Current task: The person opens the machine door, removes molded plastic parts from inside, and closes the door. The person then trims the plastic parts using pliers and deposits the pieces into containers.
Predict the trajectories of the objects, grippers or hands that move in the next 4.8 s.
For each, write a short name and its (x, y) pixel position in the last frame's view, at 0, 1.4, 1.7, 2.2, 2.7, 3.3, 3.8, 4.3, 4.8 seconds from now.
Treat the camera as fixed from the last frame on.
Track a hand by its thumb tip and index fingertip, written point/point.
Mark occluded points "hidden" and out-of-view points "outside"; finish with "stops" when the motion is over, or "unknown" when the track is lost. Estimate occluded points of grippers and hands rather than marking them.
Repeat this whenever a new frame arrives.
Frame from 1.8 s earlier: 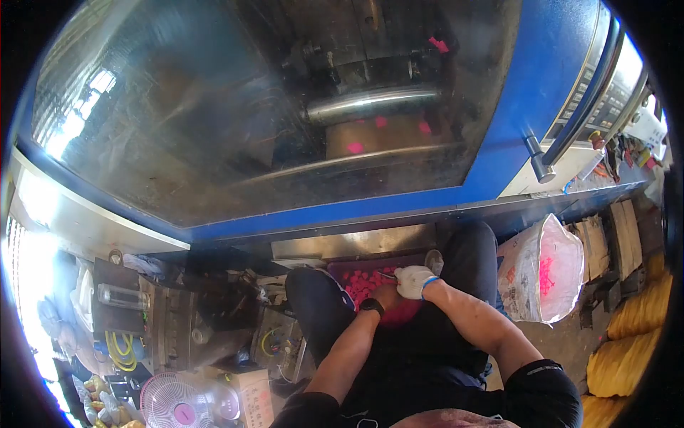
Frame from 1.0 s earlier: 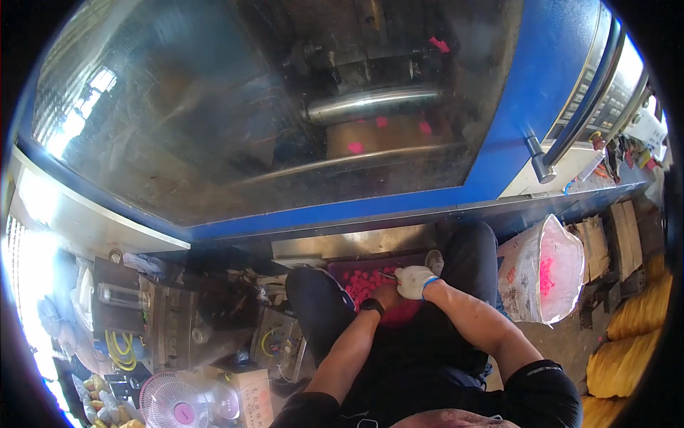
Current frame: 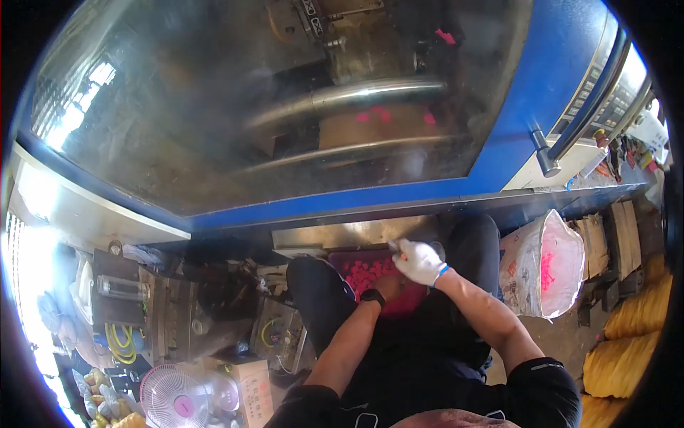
blue sliding machine door with window: (307, 94) (226, 89) (173, 91) (131, 107) (127, 154) (127, 180) (130, 178) (134, 206) (132, 206)
orange-handled needle-nose pliers: (399, 251) (499, 185) (440, 182) (381, 57) (335, 11) (325, 7) (353, 12) (335, 5) outside
left hand: (407, 284)/(404, 282) (354, 238)/(356, 227) (293, 211)/(293, 188) (312, 180)/(295, 149) (280, 166)/(277, 175) (263, 173)/(260, 182) (264, 183)/(261, 185) (255, 177)/(256, 191) (260, 174)/(258, 189)
right hand: (397, 256)/(401, 251) (487, 182)/(476, 166) (445, 143)/(436, 148) (369, 64)/(364, 70) (339, 18)/(342, 23) (328, 19)/(332, 20) (341, 14)/(344, 21) (318, 3)/(330, 5) outside

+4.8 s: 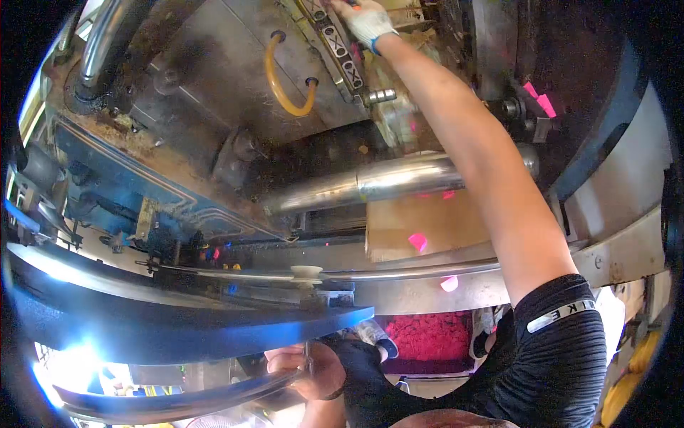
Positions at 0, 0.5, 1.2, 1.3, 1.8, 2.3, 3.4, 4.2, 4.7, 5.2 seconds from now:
blue sliding machine door with window: (155, 326) (156, 325) (149, 313) (146, 308) (141, 295) (145, 299) (113, 204) (177, 229) (223, 240) (274, 245)
orange-handled needle-nose pliers: (351, 3) (357, 14) (367, 31) (370, 32) (394, 40) hidden (485, 199) (576, 403) (580, 392) (538, 425)
pink molded plastic runner: hidden hidden (366, 15) (369, 18) (404, 18) hidden (627, 269) hidden hidden hidden
left hand: (298, 346)/(298, 362) (298, 375)/(301, 363) (301, 379)/(300, 364) (300, 383)/(299, 362) (308, 384)/(305, 363) (303, 383)/(299, 357) (339, 393)/(332, 368) outside outside/(587, 421) unknown
right hand: (336, 0)/outside outside (352, 37)/(350, 39) (354, 39)/(353, 41) (381, 41)/(386, 49) outside (471, 208)/(462, 192) (589, 390)/(591, 378) (599, 382)/(594, 369) (548, 415)/(548, 404)

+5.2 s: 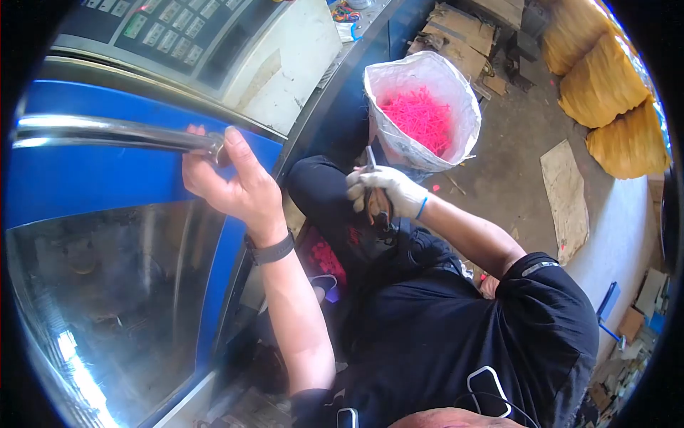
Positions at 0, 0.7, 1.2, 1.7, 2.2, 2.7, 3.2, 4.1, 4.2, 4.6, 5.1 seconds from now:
blue sliding machine door with window: (128, 262) (125, 240) (190, 297) stops
orange-handled needle-nose pliers: (375, 193) (352, 198) (355, 193) (361, 190) (372, 193) (374, 193) (333, 216) (325, 267) (325, 266) (317, 260) (318, 267)
left hand: (234, 130)/(201, 127) (276, 104)/(241, 100) (294, 149)/(265, 137) (328, 257)/(324, 258) (317, 248)/(315, 247) (304, 248)/(302, 246) (292, 251)/(290, 246) (336, 269)/(310, 265) (337, 268)/(312, 264) (326, 263)/(306, 259) (325, 271)/(307, 265)
right hand: (362, 179)/(358, 176) (341, 190)/(334, 194) (342, 184)/(336, 189) (349, 178)/(344, 182) (359, 179)/(356, 180) (361, 176)/(354, 180) (317, 206)/(322, 211) (312, 258)/(317, 266) (314, 259)/(319, 265) (309, 259)/(310, 260) (313, 265)/(313, 264)

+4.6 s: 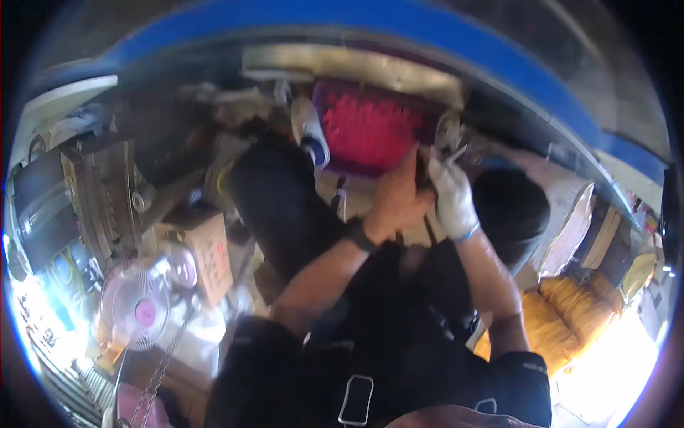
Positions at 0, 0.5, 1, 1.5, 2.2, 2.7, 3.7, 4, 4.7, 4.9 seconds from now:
orange-handled needle-nose pliers: (430, 171) (429, 184) (434, 198) (407, 185) (351, 178) (349, 182) (352, 175) stops
left hand: (428, 187)/(415, 144) (427, 200)/(418, 158) (430, 213)/(429, 174) (407, 198)/(403, 168) (351, 187)/(350, 172) (347, 193)/(346, 179) (353, 182)/(349, 172) stops
right hand: (435, 164)/(422, 156) (436, 183)/(422, 166) (472, 185)/(449, 175) (390, 116)/(385, 117) (346, 127)/(347, 117) (353, 133)/(355, 128) (354, 157)/(350, 156) (346, 157)/(348, 154) (356, 152)/(360, 148) (361, 156)/(362, 155)

